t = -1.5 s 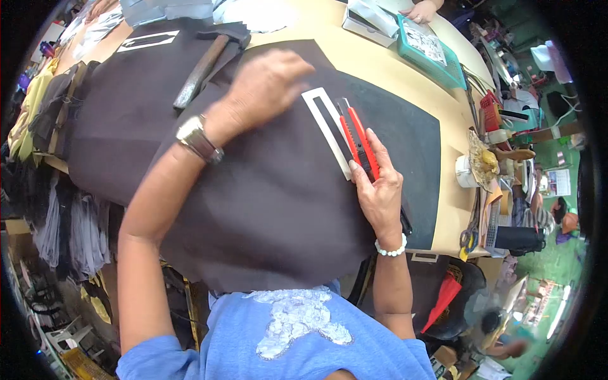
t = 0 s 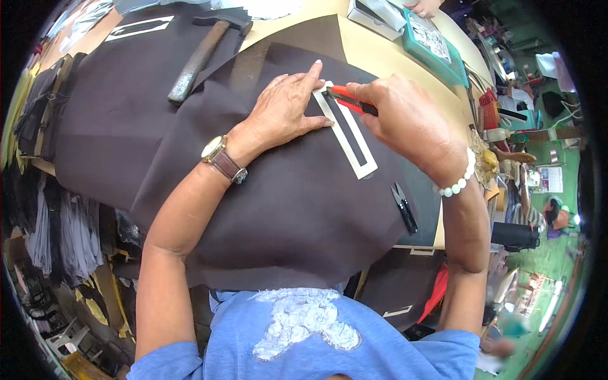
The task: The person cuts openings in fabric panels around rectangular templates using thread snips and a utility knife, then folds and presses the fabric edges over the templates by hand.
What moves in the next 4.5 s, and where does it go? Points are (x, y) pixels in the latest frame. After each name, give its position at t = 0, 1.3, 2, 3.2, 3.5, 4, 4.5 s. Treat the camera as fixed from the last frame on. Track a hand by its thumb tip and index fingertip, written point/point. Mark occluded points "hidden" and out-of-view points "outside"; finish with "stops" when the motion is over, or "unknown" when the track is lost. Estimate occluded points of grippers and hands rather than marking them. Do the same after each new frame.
red utility knife: (351, 99) (398, 186) (422, 147) stops
black thread snips: (405, 208) hidden (403, 203) (366, 179) (370, 177) (371, 188) (366, 191)
dark brown fabric panel with template: (285, 190) (313, 179) (320, 167) (319, 195) (326, 199) (328, 202) (323, 208)
left hand: (328, 121)/(319, 62) (308, 77)/(287, 16) (294, 76)/(277, 82) (349, 132)/(346, 138) (359, 152)/(360, 146) (362, 157)/(362, 151) (358, 165)/(358, 159)
right hand: (368, 109)/(355, 88) (407, 208)/(409, 174) (405, 212)/(415, 196) (381, 171)/(372, 167) (386, 168)/(381, 166) (385, 181)/(383, 179) (376, 183)/(379, 180)

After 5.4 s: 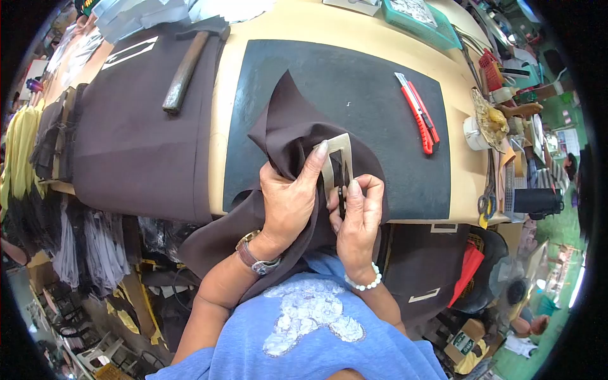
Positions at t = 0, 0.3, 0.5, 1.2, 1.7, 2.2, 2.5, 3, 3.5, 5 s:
black thread snips: (342, 185) (345, 190) (346, 187) (361, 197) (373, 157) (362, 194) (305, 201) (363, 154) (385, 179) (366, 186)
dark brown fabric panel with template: (304, 157) (306, 155) (308, 153) (319, 164) (320, 173) (257, 158) (167, 131) (49, 165) (256, 133) (247, 151)
left hand: (324, 146)/(326, 148) (328, 151)/(329, 153) (331, 153)/(331, 152) (340, 150)/(344, 148) (341, 158)/(349, 151) (210, 83)/(185, 52) (259, 214)/(291, 163) unknown
right hand: (353, 185)/(352, 182) (356, 181)/(358, 180) (356, 181)/(360, 181) (361, 187)/(361, 165) (353, 156)/(359, 152) (351, 200)/(352, 183) (319, 205)/(314, 186) (380, 155)/(379, 136) (413, 174)/(398, 152) (366, 171)/(372, 168)

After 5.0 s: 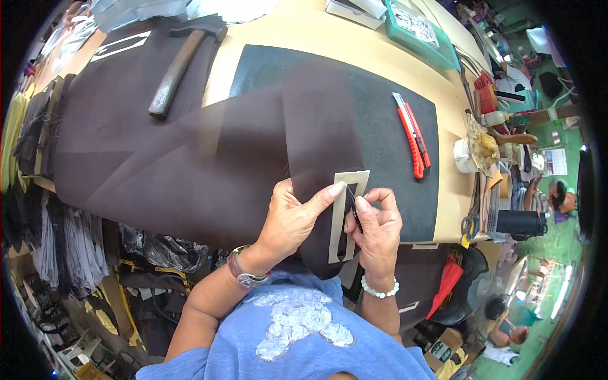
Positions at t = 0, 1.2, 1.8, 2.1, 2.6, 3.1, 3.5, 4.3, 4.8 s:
black thread snips: (355, 209) (341, 206) (373, 139) (380, 147) stops
dark brown fabric panel with template: (237, 171) (262, 167) (261, 164) (261, 165) (258, 170) (255, 172) (265, 198) (256, 203) (252, 200)
left hand: (337, 183)/(340, 182) (338, 190)/(336, 179) (338, 178)/(338, 166) (334, 179)/(338, 169) (332, 178)/(339, 170) (326, 153)/(333, 141) (264, 142)/(246, 109) (309, 194)/(318, 190) (308, 194)/(315, 189)
right hand: (359, 199)/(364, 195) (359, 211)/(364, 209) (372, 158)/(373, 140) (356, 197)/(355, 184) (342, 168)/(347, 163) (346, 211)/(363, 184) (337, 225)/(353, 205) (332, 243)/(336, 232) (334, 213)/(356, 180)

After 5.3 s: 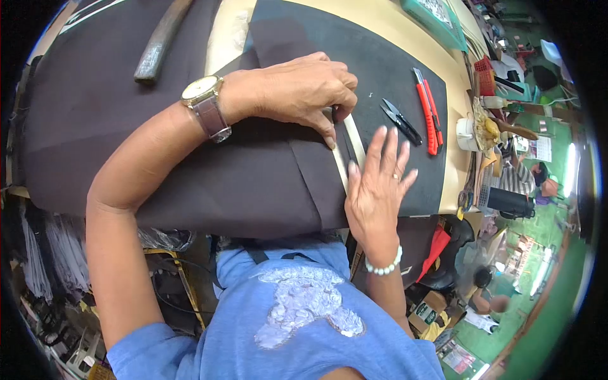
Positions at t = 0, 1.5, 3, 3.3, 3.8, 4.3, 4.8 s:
dark brown fabric panel with template: (261, 171) (243, 129) (288, 121) (292, 123) (294, 123) (291, 126) (284, 128)
left hand: (330, 142)/(332, 116) (362, 262)/(394, 220) (359, 192)/(359, 188) (363, 195)/(362, 188) (340, 200)/(350, 192) (302, 202)/(299, 191) (284, 205)/(274, 179)
right hand: (353, 167)/(381, 130) (286, 12)/(293, 5) (380, 202)/(390, 179) (380, 201)/(391, 180) (389, 209)/(393, 195) (375, 190)/(399, 151) (345, 189)/(369, 143)

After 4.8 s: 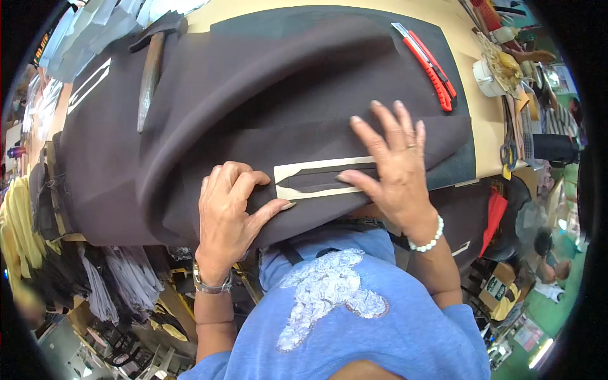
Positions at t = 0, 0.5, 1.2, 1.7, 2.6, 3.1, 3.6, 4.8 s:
dark brown fabric panel with template: (290, 128) (281, 129) (194, 214) (140, 288) (115, 148) (122, 150) (134, 150) (134, 150)
hammer with wooden handle: (150, 76) (150, 76) (150, 76) (150, 76) (150, 76) (159, 23) (147, 47) (149, 75)
left hand: (282, 204)/(262, 183) (281, 210)/(259, 178) (127, 321)/(120, 314) (54, 337)/(47, 326) (60, 100)/(49, 103) (109, 63)/(93, 73) (115, 61)/(92, 74) (92, 75)/(86, 56)
right hand: (346, 174)/(356, 120) (304, 168)/(307, 120) (228, 300)/(229, 281) outside/(150, 348) (147, 31)/(160, 15) (173, 31)/(162, 15) outside (475, 222)/(481, 225)

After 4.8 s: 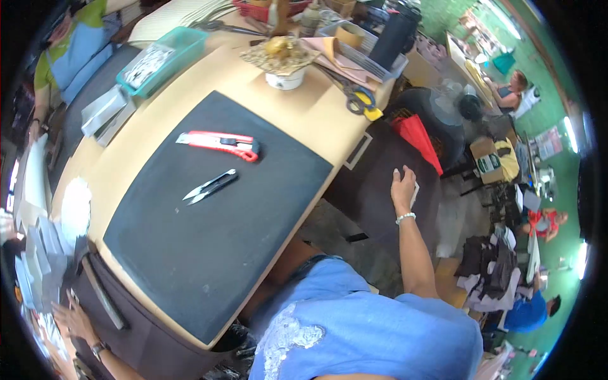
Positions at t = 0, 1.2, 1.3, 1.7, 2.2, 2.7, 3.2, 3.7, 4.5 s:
dark brown fabric panel with template: (380, 185) (273, 157) (260, 181) (250, 220) (189, 271) (71, 294) (199, 279) (180, 297) (150, 375)
dark brown fabric panel with template: hidden (386, 174) (386, 174) (386, 174) (386, 184) (386, 182) (373, 202) stops
left hand: (70, 304)/(56, 294) (142, 278)/(168, 231) (143, 283)/(166, 231) (178, 236)/(189, 221) (141, 357)/(100, 313) (109, 327)/(87, 270) (219, 271)/(198, 261) (162, 305)/(162, 304) (65, 321)/(64, 319)
right hand: (395, 170)/(404, 165) (228, 248)/(242, 232) (222, 263)/(231, 247) (346, 183)/(363, 166) (416, 159)/(414, 155) (419, 163)/(433, 157) (244, 202)/(238, 180) outside (195, 339)/(173, 351)

